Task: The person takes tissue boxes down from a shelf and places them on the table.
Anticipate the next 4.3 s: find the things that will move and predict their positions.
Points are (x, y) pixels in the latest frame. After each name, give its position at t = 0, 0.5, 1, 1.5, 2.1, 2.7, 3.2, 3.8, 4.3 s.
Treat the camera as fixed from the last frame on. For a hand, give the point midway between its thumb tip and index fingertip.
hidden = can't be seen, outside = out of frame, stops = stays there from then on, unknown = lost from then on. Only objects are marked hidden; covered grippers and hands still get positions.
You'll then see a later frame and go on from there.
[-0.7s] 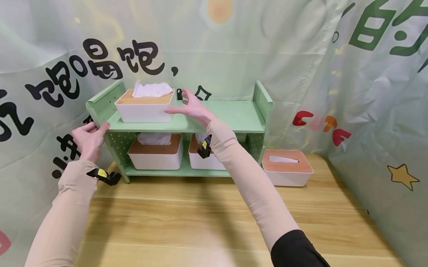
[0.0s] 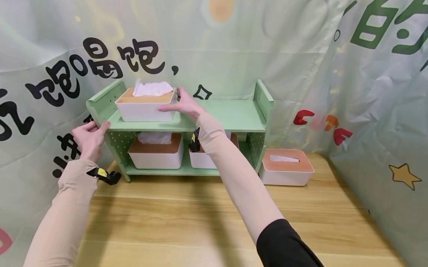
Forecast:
white tissue box with light wooden lid: (146, 104) (146, 104) (146, 104) (147, 105) (147, 107) (153, 109) (155, 111) (161, 115) (166, 113)
right hand: (170, 97) (168, 95) (167, 96) (164, 99) (164, 104) (171, 100) (175, 100) (183, 102) (189, 102)

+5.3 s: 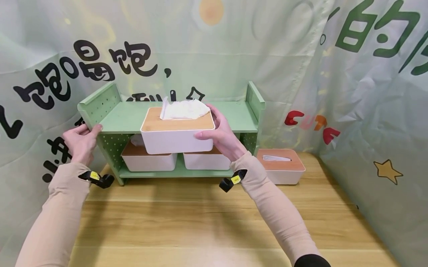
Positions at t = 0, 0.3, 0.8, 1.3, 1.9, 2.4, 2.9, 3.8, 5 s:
white tissue box with light wooden lid: (178, 130) (184, 133) (192, 138) (204, 145) (215, 154) (223, 162) (229, 169) (243, 182) (266, 194)
right hand: (202, 117) (207, 121) (216, 126) (226, 134) (236, 143) (243, 153) (248, 161) (262, 175) (285, 189)

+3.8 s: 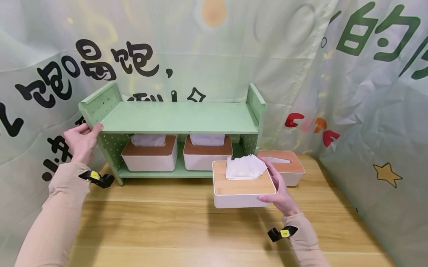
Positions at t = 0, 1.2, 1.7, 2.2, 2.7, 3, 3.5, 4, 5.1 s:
white tissue box with light wooden lid: (243, 183) (266, 195) (272, 197) (277, 199) (280, 201) (281, 203) (283, 205) (280, 205) (283, 203)
right hand: (262, 176) (285, 190) (290, 193) (296, 194) (298, 196) (300, 198) (302, 202) (300, 201) (302, 192)

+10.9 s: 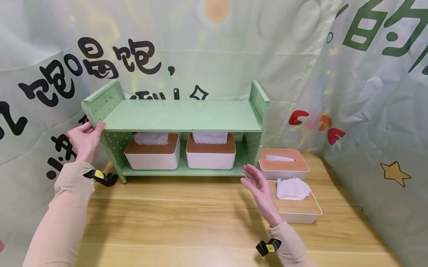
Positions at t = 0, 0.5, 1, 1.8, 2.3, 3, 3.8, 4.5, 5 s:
right hand: (248, 173) (243, 168) (238, 162) (235, 156) (234, 152) (231, 147) stops

